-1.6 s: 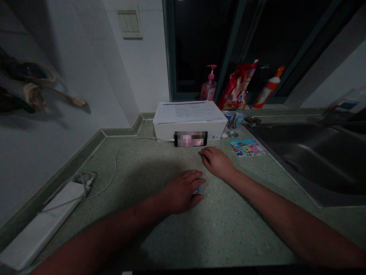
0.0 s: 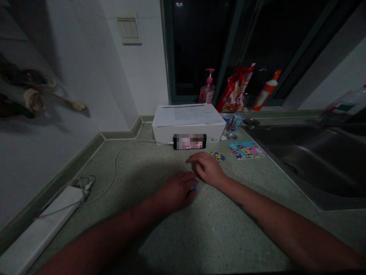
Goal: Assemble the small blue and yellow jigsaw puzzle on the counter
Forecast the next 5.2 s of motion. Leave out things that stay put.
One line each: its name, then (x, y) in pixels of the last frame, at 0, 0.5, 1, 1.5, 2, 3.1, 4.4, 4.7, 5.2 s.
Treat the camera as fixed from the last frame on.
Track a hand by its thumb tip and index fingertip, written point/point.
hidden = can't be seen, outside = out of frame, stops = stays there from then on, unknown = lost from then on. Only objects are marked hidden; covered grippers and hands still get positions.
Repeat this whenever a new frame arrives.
bunch of blue and yellow puzzle pieces: (194, 186) (194, 189) (197, 191) (194, 190) (195, 190) (192, 188) (187, 183) (192, 190) (193, 189)
left hand: (194, 190)/(198, 186) (192, 190)/(196, 186) (193, 191)/(198, 189) (190, 180)/(195, 182) (185, 195)/(190, 192) (192, 209)/(189, 179) (205, 249)/(203, 197) (193, 209)/(187, 178) (198, 227)/(196, 187)

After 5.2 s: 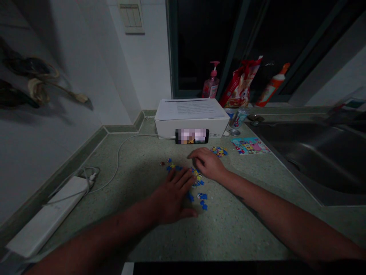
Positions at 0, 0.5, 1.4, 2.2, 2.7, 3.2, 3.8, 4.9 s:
bunch of blue and yellow puzzle pieces: (195, 182) (187, 178) (187, 183) stops
small blue puzzle piece: hidden hidden (202, 184) (202, 184) (203, 185) (202, 184) (196, 162) (185, 155)
left hand: (199, 218)/(197, 180) (210, 249)/(212, 197) (211, 259)/(214, 205) unknown
right hand: (197, 160)/(189, 160) (197, 159)/(189, 160) (196, 159)/(188, 160) (203, 176)/(194, 180) (207, 184)/(200, 187) (205, 184)/(206, 184) (196, 164)/(195, 162) (186, 154)/(185, 152)

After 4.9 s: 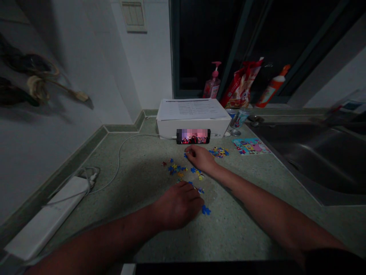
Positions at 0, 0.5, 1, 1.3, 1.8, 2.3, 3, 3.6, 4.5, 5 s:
small blue puzzle piece: (193, 170) (193, 170) (193, 170) (193, 170) (193, 170) (193, 170) (192, 169) (193, 166) (192, 159) (192, 159)
left hand: (200, 207)/(199, 210) (190, 187)/(191, 191) unknown
right hand: (188, 154)/(186, 153) (187, 158)/(183, 159) (185, 157)/(183, 158) (185, 158)/(183, 158) (186, 156)/(183, 157) (192, 163)/(188, 163) (192, 170)/(191, 168) (195, 168)/(191, 165) (193, 161)/(191, 158) (194, 160)/(191, 158)

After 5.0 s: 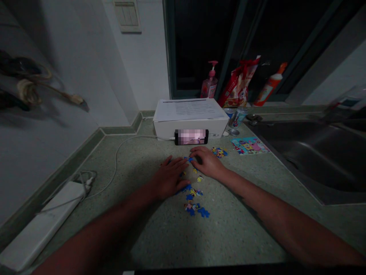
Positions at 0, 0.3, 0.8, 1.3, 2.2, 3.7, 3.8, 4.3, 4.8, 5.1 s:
left hand: (189, 182)/(190, 167) (189, 184)/(192, 169) (189, 185)/(193, 169) (189, 185)/(191, 169) (193, 185)/(193, 167) (186, 175)/(188, 169) stops

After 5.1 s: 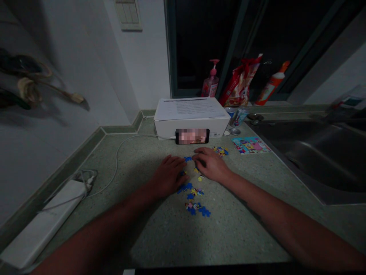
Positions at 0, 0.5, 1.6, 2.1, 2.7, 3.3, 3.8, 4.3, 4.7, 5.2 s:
left hand: (186, 176)/(190, 167) (187, 176)/(190, 164) (188, 174)/(190, 162) (188, 174)/(189, 162) (188, 174)/(189, 161) (188, 175)/(188, 161) (181, 168)/(184, 164) (173, 164)/(176, 167) (175, 169)/(178, 171) (179, 189)/(181, 189)

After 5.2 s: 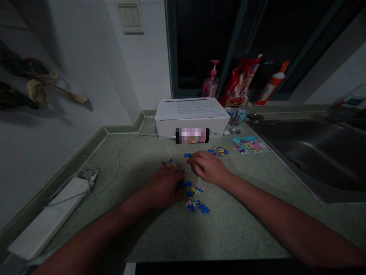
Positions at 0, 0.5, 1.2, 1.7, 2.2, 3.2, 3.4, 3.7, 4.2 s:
small blue puzzle piece: (181, 184) (183, 179) (185, 173) (186, 173) (187, 174) hidden hidden hidden hidden
small blue puzzle piece: hidden hidden hidden hidden (189, 183) (189, 183) (189, 183) (189, 183) (192, 161)
left hand: (179, 187)/(182, 187) (179, 185)/(183, 187) (179, 172)/(182, 171) (181, 170)/(183, 171) (183, 175)/(187, 173) (179, 174)/(183, 177) stops
right hand: (194, 164)/(188, 165) (201, 154)/(195, 154) (188, 174)/(183, 171) (189, 173)/(185, 171) (195, 164)/(191, 165) (185, 187)/(185, 183) (186, 186)/(186, 183) (187, 186)/(186, 184) (194, 162)/(189, 159)

